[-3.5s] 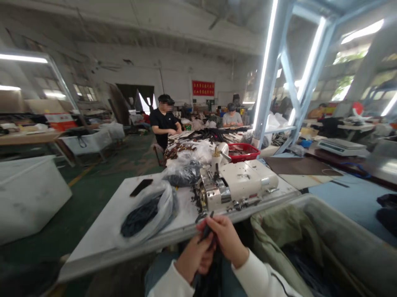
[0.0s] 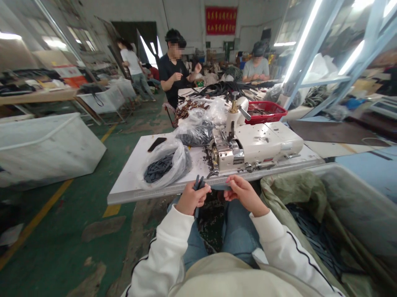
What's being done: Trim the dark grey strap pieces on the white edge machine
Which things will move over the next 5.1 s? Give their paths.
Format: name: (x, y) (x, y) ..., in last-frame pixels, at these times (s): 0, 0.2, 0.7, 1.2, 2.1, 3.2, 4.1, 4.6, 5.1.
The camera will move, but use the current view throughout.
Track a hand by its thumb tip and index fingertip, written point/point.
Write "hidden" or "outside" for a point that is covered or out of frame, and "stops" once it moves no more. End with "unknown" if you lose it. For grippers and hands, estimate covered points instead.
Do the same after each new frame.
bunch of dark grey straps: (198, 186) (201, 185) (192, 183) (190, 182) (206, 185) (202, 202) (202, 182) (189, 184) (188, 185)
dark grey strap piece: (218, 186) (216, 190) (227, 181) (229, 149) (280, 183) hidden hidden hidden hidden
dark grey strap piece: hidden hidden hidden hidden hidden (211, 187) (221, 189) (229, 149) hidden
left hand: (214, 186)/(208, 189) (215, 187)/(208, 188) (206, 181)/(203, 183) (200, 176)/(201, 181) (208, 173)/(214, 181) (209, 180)/(215, 192) (215, 179)/(209, 187) (189, 172)/(191, 179) (191, 173)/(191, 179)
right hand: (232, 182)/(225, 187) (218, 192)/(220, 199) (225, 175)/(219, 179) (230, 150)/(231, 156) (279, 185)/(279, 181) (221, 183)/(223, 184) (228, 180)/(223, 184) (228, 150)/(229, 154) unknown

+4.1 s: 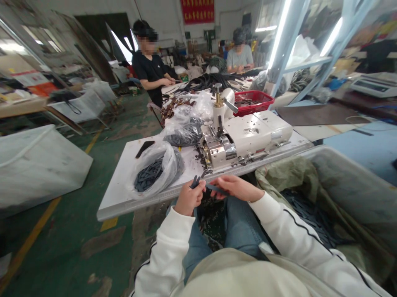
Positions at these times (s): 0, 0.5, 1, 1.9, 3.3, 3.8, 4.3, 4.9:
bunch of dark grey straps: (195, 184) (181, 187) (181, 189) (190, 198) (197, 198) (199, 195) (212, 206) (200, 206)
dark grey strap piece: (215, 189) (220, 145) hidden hidden hidden hidden hidden hidden
dark grey strap piece: hidden hidden hidden (204, 184) (223, 145) hidden hidden hidden
left hand: (207, 179)/(202, 189) (180, 176)/(183, 181) (182, 176)/(184, 181) (203, 192)/(203, 195) (204, 181)/(203, 190) (207, 184)/(207, 193) (220, 205)/(222, 215) (210, 191)/(207, 194)
right hand: (222, 178)/(217, 183) (220, 147)/(221, 150) unknown

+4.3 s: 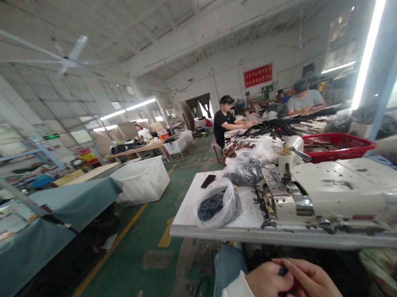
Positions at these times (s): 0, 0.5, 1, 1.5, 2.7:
bunch of dark grey straps: (282, 271) (266, 262) (267, 262) (269, 250) (273, 241)
dark grey strap piece: hidden (283, 247) (286, 238) (293, 210) hidden
left hand: (295, 275)/(298, 295) (280, 247)/(274, 250) (279, 243)/(268, 247) (282, 248)/(284, 257) (268, 227)/(273, 226)
right hand: (285, 261)/(278, 259) (303, 243)/(296, 242) (291, 241)/(282, 232) (293, 210)/(291, 220) unknown

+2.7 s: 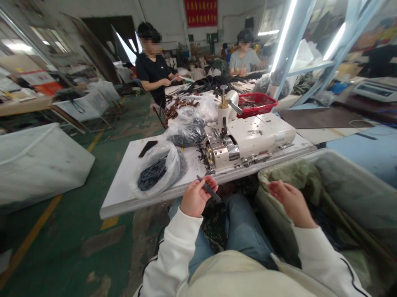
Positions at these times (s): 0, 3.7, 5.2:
bunch of dark grey straps: hidden (142, 173) (201, 176)
left hand: (205, 180)/(209, 178) (146, 177)/(147, 179) (211, 180)/(205, 183)

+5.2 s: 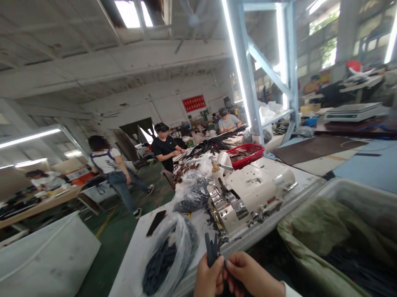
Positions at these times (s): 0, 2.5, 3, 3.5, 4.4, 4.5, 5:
dark grey strap piece: hidden hidden hidden (218, 256) (226, 227) (224, 233) (232, 253)

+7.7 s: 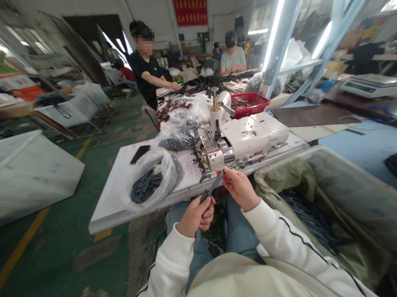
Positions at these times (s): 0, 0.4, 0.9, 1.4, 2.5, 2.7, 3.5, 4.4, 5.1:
bunch of dark grey straps: (202, 206) (199, 196) (196, 193) (201, 192) (190, 198) (196, 199) (198, 210) (200, 206) (193, 204)
dark grey strap piece: (215, 184) (216, 184) (224, 190) (213, 192) (263, 149) hidden hidden hidden hidden
dark grey strap piece: hidden hidden hidden hidden hidden hidden (214, 199) (219, 159) hidden
left hand: (212, 195)/(213, 202) (209, 188)/(211, 197) (210, 190)/(205, 194) (212, 190)/(208, 195) (184, 188)/(197, 193) (186, 186)/(206, 194) (208, 208)/(209, 208) (206, 199)/(211, 209) (186, 193)/(201, 201)
right hand: (223, 169)/(219, 172) (230, 178)/(225, 179) (235, 200)/(231, 180) (218, 196)/(214, 194) (262, 152)/(259, 158) (285, 177)/(293, 176) (223, 184)/(217, 185) (218, 163)/(218, 168) unknown

